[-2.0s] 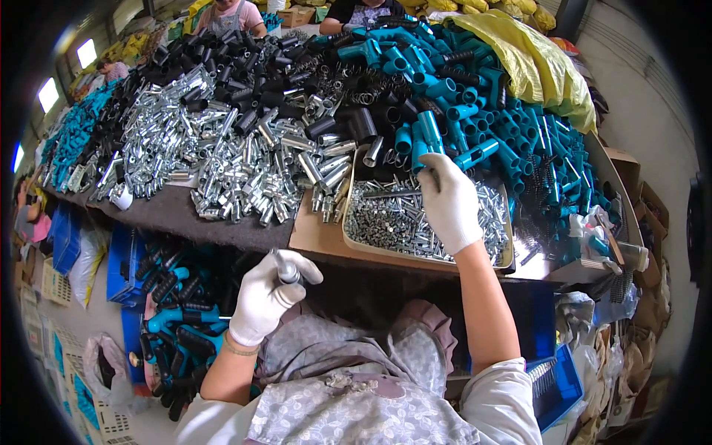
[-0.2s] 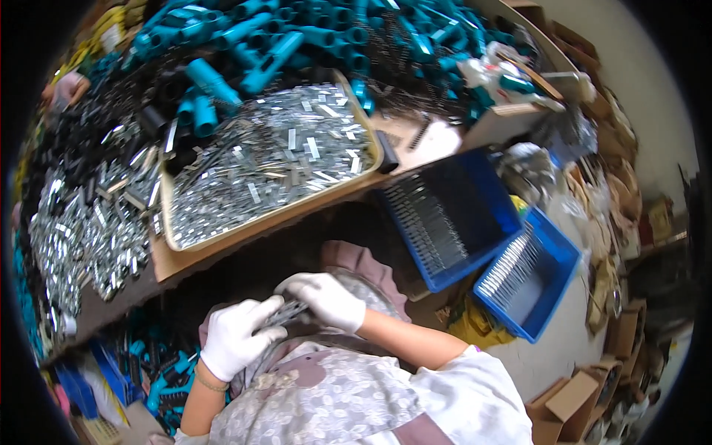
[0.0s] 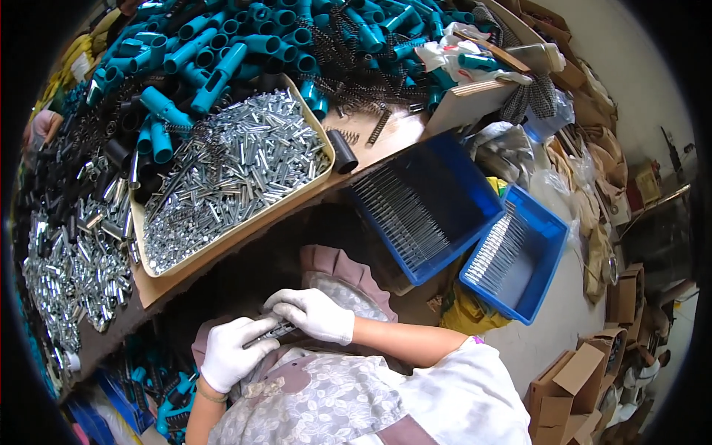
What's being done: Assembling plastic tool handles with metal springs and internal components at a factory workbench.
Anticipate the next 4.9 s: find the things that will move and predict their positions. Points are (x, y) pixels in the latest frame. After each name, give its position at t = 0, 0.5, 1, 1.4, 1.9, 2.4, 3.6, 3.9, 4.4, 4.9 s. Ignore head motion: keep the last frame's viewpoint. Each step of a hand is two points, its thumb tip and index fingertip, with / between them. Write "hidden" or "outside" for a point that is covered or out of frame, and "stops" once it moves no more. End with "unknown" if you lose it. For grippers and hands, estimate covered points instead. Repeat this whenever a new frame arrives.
steel barrel with spring: (275, 330) (263, 313) (250, 316) (216, 309) (174, 323) (186, 318) (153, 249) stops
thin steel plunger rod: hidden hidden (392, 201) (251, 302) (224, 320) (228, 329) (223, 291) (234, 291) (230, 301) (229, 303)
left hand: (276, 345)/(272, 323) (254, 334)/(251, 318) (250, 336)/(243, 314) (230, 330)/(213, 306) (185, 337)/(176, 316) (201, 331)/(186, 311) (138, 283)/(132, 276) (135, 281)/(130, 269) (141, 281)/(140, 274) (149, 308)/(143, 298)
right hand: (278, 306)/(270, 304) (401, 217)/(397, 212) (397, 211)/(398, 203) (254, 301)/(248, 292) (233, 327)/(222, 312) (239, 338)/(231, 330) (240, 313)/(237, 309) (249, 313)/(244, 309) (249, 322)/(242, 318) (247, 323)/(240, 319)

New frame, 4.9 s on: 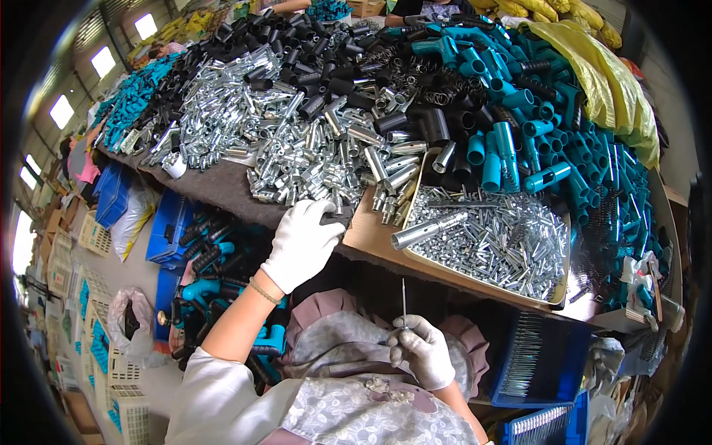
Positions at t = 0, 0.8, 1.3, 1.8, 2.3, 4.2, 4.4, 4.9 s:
thin steel plunger rod: (404, 307) (402, 311) (406, 297) (400, 301) (401, 293) (406, 322) (408, 325) (401, 309)
left hand: (334, 240)/(339, 229) (341, 246)/(339, 241) (386, 321)/(384, 317) (396, 323)/(402, 310) (403, 318)/(403, 308) (399, 311)/(398, 312) (400, 315)/(398, 318) (394, 292)/(395, 299)
right hand: (404, 333)/(396, 324) (403, 337)/(394, 326) (405, 332)/(398, 308) (396, 337)/(399, 311) (400, 329)/(411, 302) (410, 334)/(405, 326) (410, 331)/(405, 323) (407, 326)/(404, 311)

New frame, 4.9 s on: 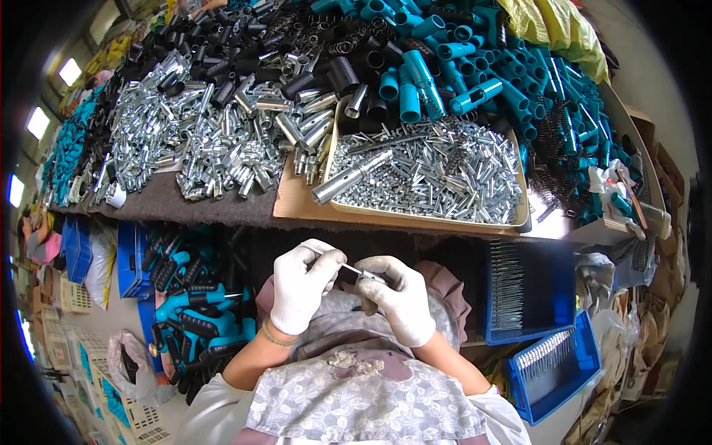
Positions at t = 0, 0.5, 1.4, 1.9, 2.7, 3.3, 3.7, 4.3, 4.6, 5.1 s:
steel barrel with spring: (350, 178) (350, 178) (378, 291) (341, 280) (347, 294) (348, 303) (350, 290) (346, 290) (352, 287) (337, 287)
thin steel plunger rod: (349, 268) (371, 257) (382, 217) (426, 263) (405, 282) (394, 294) (391, 273) hidden hidden hidden
left hand: (337, 252)/(340, 259) (329, 233)/(335, 238) (378, 310)/(384, 279) (340, 295)/(338, 267) (346, 308)/(348, 283) (351, 319)/(354, 289) (346, 311)/(346, 284) (343, 308)/(343, 278) (338, 307)/(341, 278) (327, 305)/(329, 279)
right hand: (360, 284)/(355, 270) (396, 268)/(391, 265) (409, 229)/(406, 222) (450, 266)/(450, 259) (403, 294)/(403, 282) (378, 308)/(388, 284) (402, 289)/(403, 261) (389, 313)/(380, 278) (386, 313)/(373, 280) (422, 225)/(403, 211)

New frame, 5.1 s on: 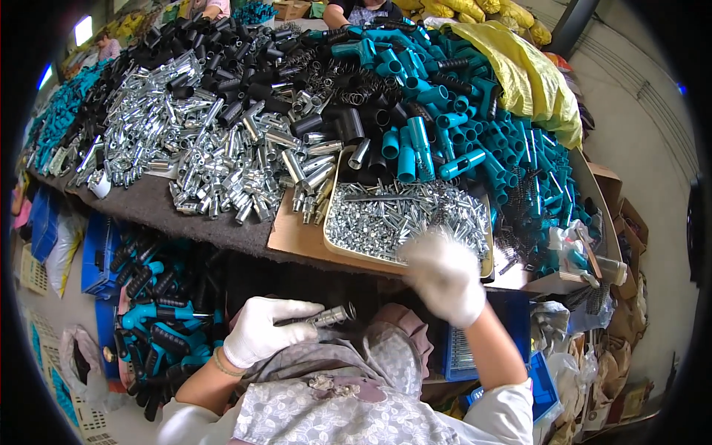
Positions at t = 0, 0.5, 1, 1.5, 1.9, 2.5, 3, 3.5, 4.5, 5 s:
steel barrel with spring: (324, 318) (334, 311) (331, 319) (322, 358) hidden hidden hidden hidden (292, 331) hidden
teal slotted plastic sleeve: (422, 148) (437, 108) (390, 321) (354, 355) (341, 354) (347, 328) (332, 336) (342, 336) (342, 333) (343, 318)
left hand: (316, 334)/(318, 311) (332, 329)/(329, 301) (327, 334)/(327, 309) (343, 372)/(348, 339) (357, 366)/(360, 336) (342, 346)/(343, 315) (339, 350)/(334, 327) (336, 353)/(340, 325) (318, 349)/(325, 319) (321, 337)/(341, 306)
right hand: (409, 271)/(396, 258) (432, 127)/(444, 123) (398, 340)/(391, 309) (365, 358)/(357, 337) (354, 346)/(343, 318) (403, 258)/(402, 252) (350, 339)/(354, 327) (348, 348)/(349, 330) (353, 351)/(346, 314) (345, 328)/(347, 306)

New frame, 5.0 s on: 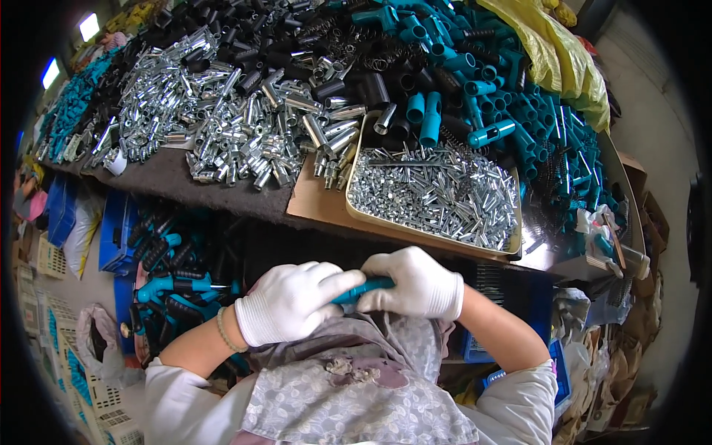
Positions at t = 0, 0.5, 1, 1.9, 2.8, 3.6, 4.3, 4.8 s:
steel barrel with spring: hidden hidden hidden hidden hidden (286, 299) (294, 295) (311, 320)
teal slotted plastic sleeve: (360, 289) (339, 271) (337, 279) (364, 273) (347, 235) (299, 226) (310, 227) (359, 268)
black grip tube with teal core: hidden hidden hidden hidden hidden hidden (447, 81) (395, 217)
left hand: (337, 309)/(358, 277) (332, 293)/(329, 258) (337, 297)/(345, 234) (349, 298)/(351, 251) (339, 270)/(335, 233) (280, 247)/(307, 221) (290, 238)/(319, 225) (344, 277)/(359, 263)
right hand: (362, 300)/(365, 277) (381, 176)/(385, 172) (351, 268)/(356, 259) (384, 196)/(388, 188) (355, 259)/(360, 253) (289, 232)/(293, 209) (453, 88)/(460, 80) (410, 213)/(404, 183)

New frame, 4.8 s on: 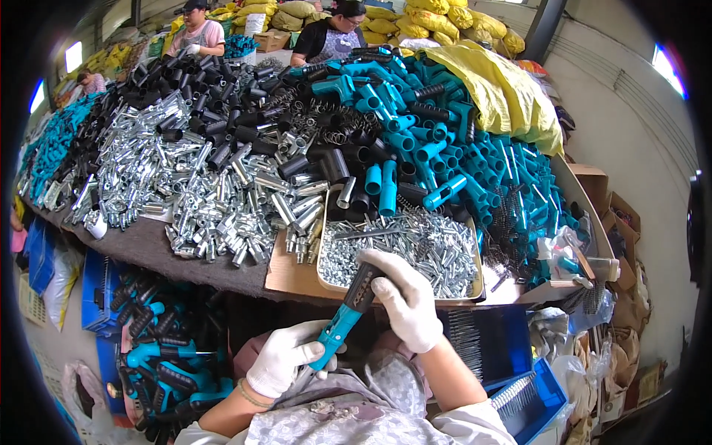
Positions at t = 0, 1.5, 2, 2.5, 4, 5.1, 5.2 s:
teal slotted plastic sleeve: (336, 334) (313, 335) (307, 346) (306, 352) hidden (277, 383) (277, 383)
black grip tube with teal core: (363, 287) (328, 294) (310, 306) (307, 314) (321, 311) (323, 375) (326, 381)
long dark coil spring: hidden hidden (356, 288) (343, 308) hidden hidden hidden
teal and black pistol handle: (464, 122) (464, 122) (464, 122) (464, 122) (479, 110) (391, 348) (388, 350)
left hand: (324, 343)/(336, 327) (318, 320)/(336, 294) (292, 337)/(324, 311) (291, 344)/(324, 321) (324, 328)/(321, 308) (310, 385)/(319, 368) (311, 387)/(321, 373)
right hand: (375, 283)/(368, 256) (381, 279)/(380, 262) (367, 294)/(366, 278) (372, 304)/(366, 281) (488, 129)/(497, 119) (380, 377)/(354, 379) (383, 379)/(357, 387)

